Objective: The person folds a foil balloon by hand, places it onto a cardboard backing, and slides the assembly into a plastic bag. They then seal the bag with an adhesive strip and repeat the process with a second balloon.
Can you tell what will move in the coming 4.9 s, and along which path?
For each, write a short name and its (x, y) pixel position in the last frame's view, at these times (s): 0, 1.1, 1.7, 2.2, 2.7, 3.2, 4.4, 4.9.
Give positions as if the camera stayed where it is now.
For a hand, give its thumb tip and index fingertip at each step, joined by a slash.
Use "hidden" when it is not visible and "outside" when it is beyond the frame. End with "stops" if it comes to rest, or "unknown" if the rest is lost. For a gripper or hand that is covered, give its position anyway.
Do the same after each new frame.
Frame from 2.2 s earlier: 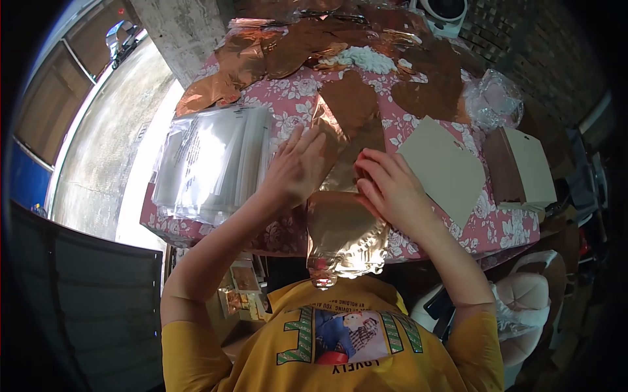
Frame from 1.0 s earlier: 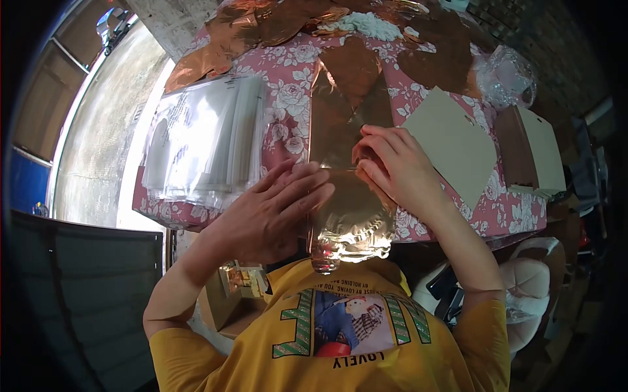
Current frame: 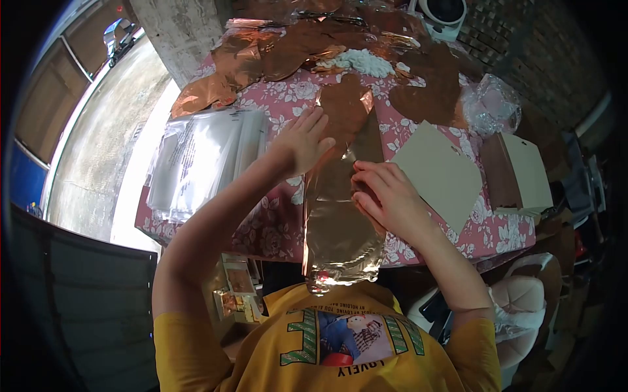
copper foil balloon: (341, 181) (343, 178) (343, 178) (349, 188) (348, 193) (347, 210) (349, 223) (356, 226)
cardboard backing card: (441, 173) (441, 173) (441, 173) (441, 173) (439, 204) (370, 169) (334, 157) (337, 160)
left hand: (327, 142)/(321, 116) (320, 115)/(323, 104) (307, 140)/(311, 123) (299, 244)/(319, 191) (311, 262)/(333, 233) (307, 264)/(333, 234) (318, 265)/(333, 232) (314, 237)/(333, 211)

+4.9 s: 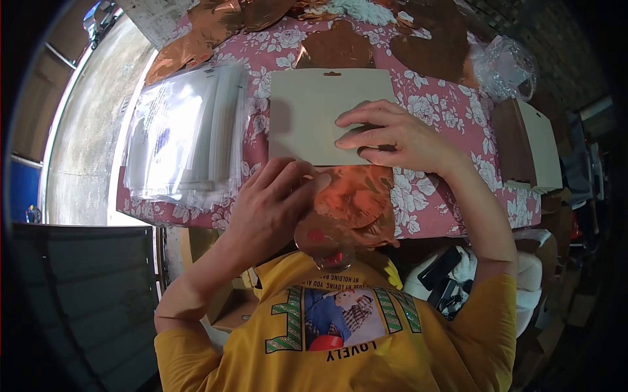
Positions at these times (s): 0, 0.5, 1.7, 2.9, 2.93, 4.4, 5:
copper foil balloon: (353, 196) (344, 111) (325, 116) (333, 105) (333, 104) (331, 51) (332, 55)
cardboard backing card: (330, 116) (384, 86) (342, 99) (342, 99) (342, 99) (336, 134) (337, 137)
left hand: (303, 208)/(325, 178) (310, 123)/(299, 132) (303, 115)/(293, 90) (342, 207)/(326, 142) (342, 208)/(326, 142) (339, 209)/(330, 174) (341, 212)/(331, 185)
right hand: (369, 154)/(347, 147) (375, 141)/(361, 130) (369, 173)/(350, 111) unknown

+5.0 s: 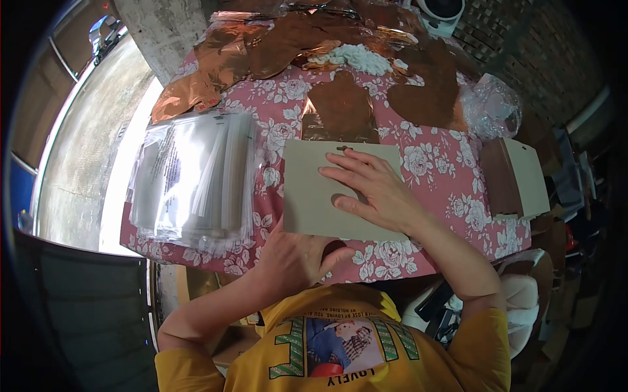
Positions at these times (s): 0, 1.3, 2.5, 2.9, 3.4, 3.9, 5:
copper foil balloon: (339, 113) (343, 107) (344, 107) (354, 111) (345, 176) (348, 177) (341, 179)
cardboard backing card: (341, 190) (343, 190) (343, 187) (343, 187) (333, 220) (323, 219) (327, 222)
left hand: (347, 258)/(337, 234) (325, 100)/(313, 112) (319, 126)/(321, 119) (316, 132)/(319, 124) (298, 153)/(320, 147) (334, 150)/(331, 142) (316, 166)/(324, 155)
right hand: (336, 205)/(327, 171) (334, 207)/(325, 169) (335, 202)/(327, 165) (333, 202)/(327, 164) (338, 196)/(335, 151) (340, 200)/(341, 170) unknown

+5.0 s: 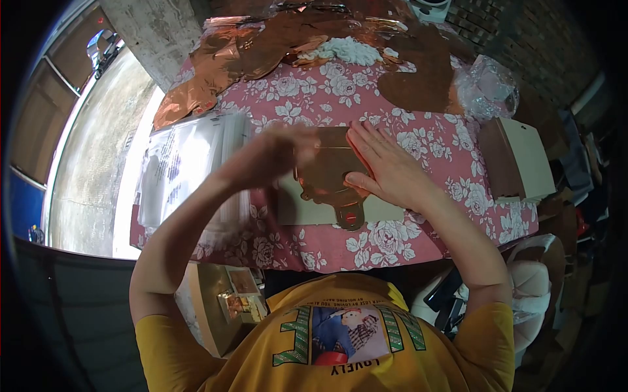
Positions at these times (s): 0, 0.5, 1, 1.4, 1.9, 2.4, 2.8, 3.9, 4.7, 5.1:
copper foil balloon: (332, 169) (342, 169) (346, 168) (346, 168) (346, 168) (347, 170) (344, 170) (337, 170) (344, 168) (344, 168)
cardboard backing card: (319, 211) (319, 211) (319, 211) (366, 197) (449, 202) (431, 168) (440, 166) stops
left hand: (305, 158)/(313, 147) (330, 175)/(335, 136) (329, 175)/(336, 136) (328, 172)/(334, 135) (328, 173)/(335, 136) (326, 174)/(335, 140) (327, 176)/(339, 137) (328, 176)/(338, 139) (325, 178)/(340, 143) (318, 180)/(334, 146)

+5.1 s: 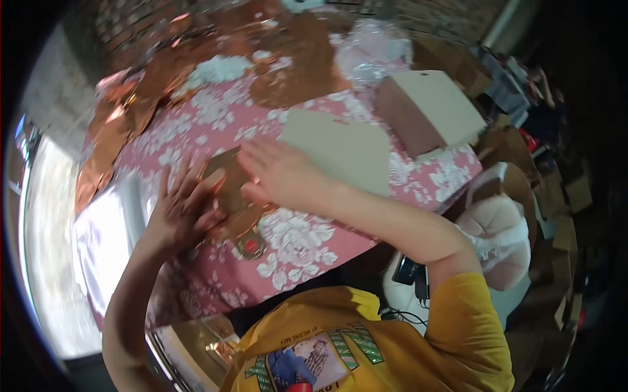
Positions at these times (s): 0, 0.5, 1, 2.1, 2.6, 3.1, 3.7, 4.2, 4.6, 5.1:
copper foil balloon: (234, 194) (222, 196) (220, 196) (209, 197) (211, 198) (214, 195) (216, 196) (213, 193) (215, 195) (220, 196)
left hand: (215, 215)/(217, 176) (228, 240)/(225, 210) (234, 251)/(224, 215) (213, 233)/(212, 204) (216, 239)/(211, 231) (218, 239)/(221, 221) (221, 242)/(223, 221) (222, 247)/(220, 225) (216, 240)/(218, 224) (192, 183)/(181, 162)
right hand: (246, 191)/(245, 155) (248, 186)/(246, 152) (247, 184)/(244, 151) (244, 209)/(257, 201) (240, 209)/(254, 201) (243, 211)/(250, 198) (259, 264)/(248, 221) (239, 278)/(218, 224) (234, 274)/(223, 216) (232, 277)/(220, 226)

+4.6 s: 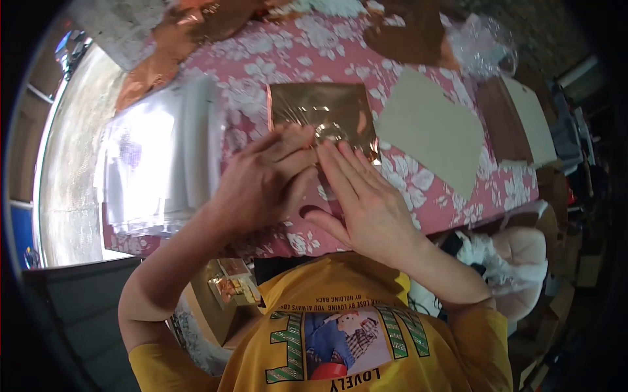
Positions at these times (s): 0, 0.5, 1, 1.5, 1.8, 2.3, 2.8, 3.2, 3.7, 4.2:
copper foil balloon: (322, 121) (320, 124) (322, 121) (332, 122) (335, 123) (320, 131) (397, 114) (467, 163) (437, 165) (419, 165)
cardboard backing card: (432, 129) (432, 129) (432, 129) (432, 129) (432, 129) (432, 129) (432, 129) (426, 116) (393, 148) (404, 150)
left hand: (304, 172)/(313, 154) (284, 103)/(274, 77) (287, 118)/(288, 80) (274, 151)/(296, 103) (283, 147)/(303, 81) (290, 100)/(286, 96) (346, 27)/(355, 63) (397, 145)/(409, 121) (367, 203)/(383, 176) (362, 168)/(377, 154)
right hand: (312, 216)/(327, 147) (307, 219)/(317, 157) (306, 221)/(307, 169) (303, 221)/(308, 170) (307, 217)/(308, 167) (313, 219)/(324, 156) (411, 172)/(416, 152) (487, 185)/(488, 191) (471, 185)/(472, 190) (447, 188)/(444, 186)

